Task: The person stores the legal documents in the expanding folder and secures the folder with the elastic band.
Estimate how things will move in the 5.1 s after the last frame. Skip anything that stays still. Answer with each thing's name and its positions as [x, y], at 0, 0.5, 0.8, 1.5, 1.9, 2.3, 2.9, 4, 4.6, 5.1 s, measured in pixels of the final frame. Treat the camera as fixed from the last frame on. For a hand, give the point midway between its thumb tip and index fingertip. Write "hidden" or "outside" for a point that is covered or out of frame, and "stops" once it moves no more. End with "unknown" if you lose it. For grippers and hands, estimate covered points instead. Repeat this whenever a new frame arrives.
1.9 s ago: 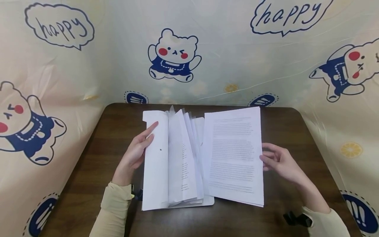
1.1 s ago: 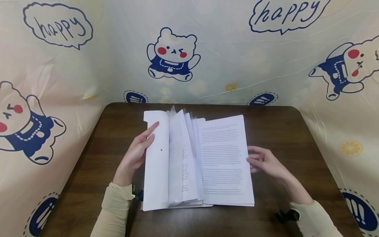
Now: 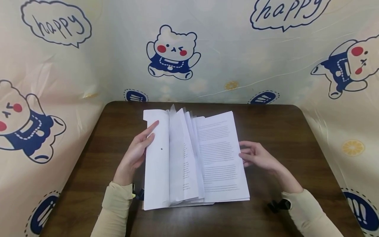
stack of printed white documents: [217, 157] [213, 158] [212, 158] [208, 158] [205, 159] [204, 160] [203, 161] hidden hidden hidden
orange capybara expanding folder: [174, 159] [175, 159] [176, 159] [177, 159] [179, 160] [180, 160] [181, 161] stops
left hand: [151, 127] [151, 128] [152, 128] [152, 128] [153, 128] [154, 128] [156, 128] [159, 129] [162, 130] [167, 132]
right hand: [230, 151] [221, 152] [217, 152] [208, 153] [203, 155] [200, 156] [199, 157] [201, 159] [209, 160] [213, 163]

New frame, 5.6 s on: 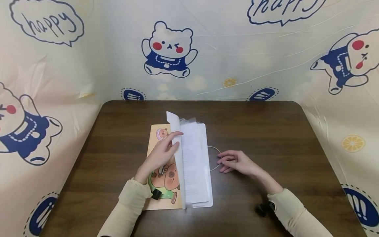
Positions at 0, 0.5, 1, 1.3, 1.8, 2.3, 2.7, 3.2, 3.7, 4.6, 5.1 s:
white elastic cord loop: [220, 157] [218, 158] [217, 160] [218, 160] [218, 161] [218, 160] [218, 160] [216, 160] [213, 159] stops
left hand: [175, 138] [184, 137] [190, 138] [194, 143] [196, 146] [190, 152] [181, 157] [161, 158] [149, 155] [148, 156] unknown
right hand: [215, 161] [215, 163] [213, 166] [213, 168] [213, 166] [214, 167] [214, 168] [213, 169] [214, 167] [212, 158] [215, 163]

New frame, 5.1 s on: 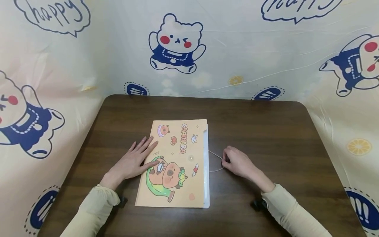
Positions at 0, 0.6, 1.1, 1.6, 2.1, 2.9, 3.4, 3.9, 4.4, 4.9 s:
white elastic cord loop: [219, 161] [215, 165] [211, 162] [208, 160] [205, 157] [202, 159] [202, 159] [201, 157] stops
right hand: [218, 162] [210, 167] [205, 163] [201, 158] [199, 157] [196, 163] [197, 162] [197, 159] [194, 158] [195, 156]

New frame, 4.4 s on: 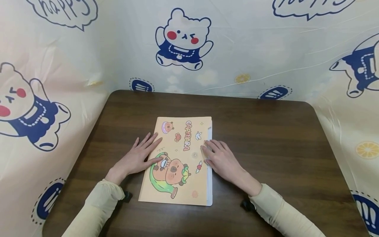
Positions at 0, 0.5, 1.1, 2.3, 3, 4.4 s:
right hand: [198, 156] [199, 154] [199, 152] [193, 155] [190, 154] [190, 159]

